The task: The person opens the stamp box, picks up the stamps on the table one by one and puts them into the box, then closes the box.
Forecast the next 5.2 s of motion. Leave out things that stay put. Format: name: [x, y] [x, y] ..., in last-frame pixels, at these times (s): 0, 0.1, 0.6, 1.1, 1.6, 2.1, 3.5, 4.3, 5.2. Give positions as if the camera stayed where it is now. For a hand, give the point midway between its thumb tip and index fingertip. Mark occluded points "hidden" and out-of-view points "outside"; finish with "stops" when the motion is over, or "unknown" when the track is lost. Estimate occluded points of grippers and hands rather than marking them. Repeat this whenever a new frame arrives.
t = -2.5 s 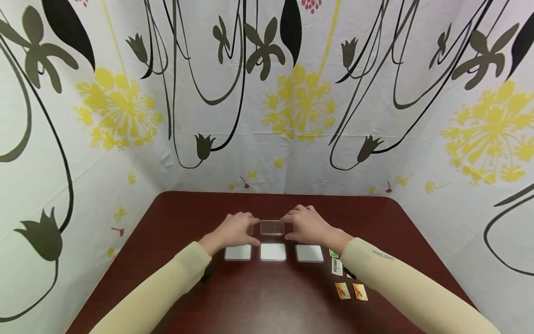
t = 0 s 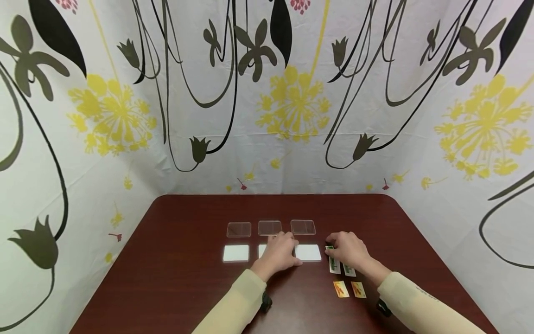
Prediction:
small green stamp: [330, 249] [330, 248] [329, 248] [325, 248] [323, 243] [319, 248] [304, 252] stops
right hand: [330, 247] [331, 248] [331, 249] [327, 246] [327, 239] [323, 245] [308, 249] stops

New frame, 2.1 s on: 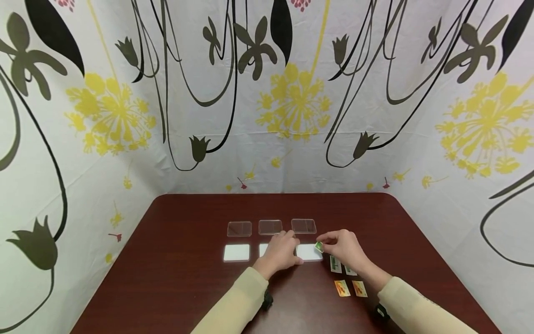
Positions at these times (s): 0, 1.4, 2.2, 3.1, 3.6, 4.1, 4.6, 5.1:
small green stamp: [320, 247] [304, 251] stops
right hand: [324, 244] [309, 248] [307, 249] [310, 248] [320, 241] [340, 243] [345, 247] [346, 250]

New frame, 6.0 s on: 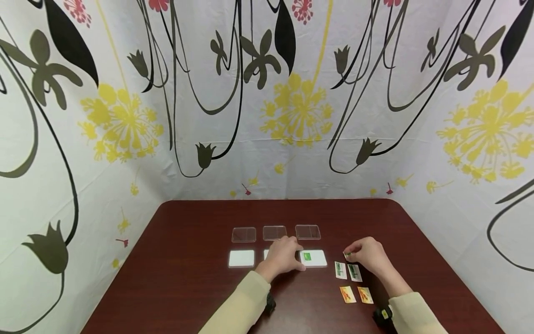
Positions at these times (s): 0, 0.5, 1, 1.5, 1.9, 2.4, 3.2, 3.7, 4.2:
small green stamp: [347, 255] [346, 248] [342, 245] [330, 247] [322, 253] [317, 255] stops
right hand: [351, 256] [351, 246] [347, 241] [336, 244] [327, 250] stops

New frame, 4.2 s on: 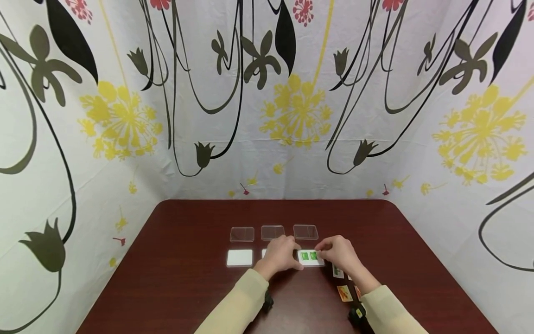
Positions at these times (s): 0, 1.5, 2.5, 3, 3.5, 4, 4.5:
white stamp with dark green picture: [338, 272] [338, 272] [336, 267] [335, 261] [322, 258] [308, 255] [291, 253]
left hand: [307, 259] [282, 256] [274, 255] stops
right hand: [323, 252] [342, 264] [338, 265] [337, 257] [326, 256] [310, 254] [294, 252]

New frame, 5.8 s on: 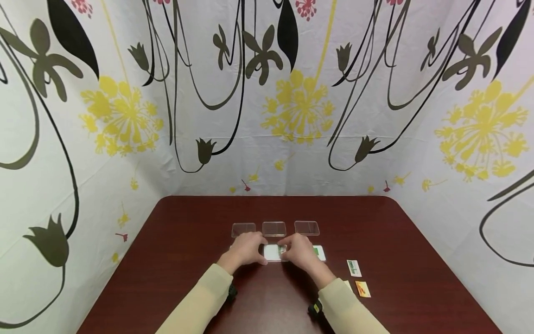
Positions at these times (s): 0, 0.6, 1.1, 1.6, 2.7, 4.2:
right hand: [285, 251] [285, 252] [285, 248] [288, 246] [343, 256] [355, 266]

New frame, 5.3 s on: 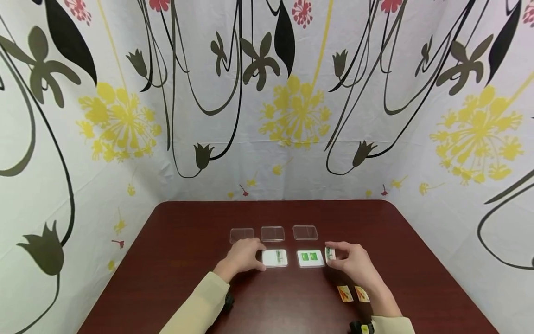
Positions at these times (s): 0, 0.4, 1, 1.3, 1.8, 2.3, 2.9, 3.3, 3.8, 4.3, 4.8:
white stamp with dark green picture: [330, 254] [307, 252] [286, 251] [281, 253] [275, 254] [271, 255] stops
right hand: [331, 254] [307, 252] [288, 251] [284, 251] [277, 250] [274, 253] [272, 254] [274, 254] [274, 250] [283, 245] [295, 260]

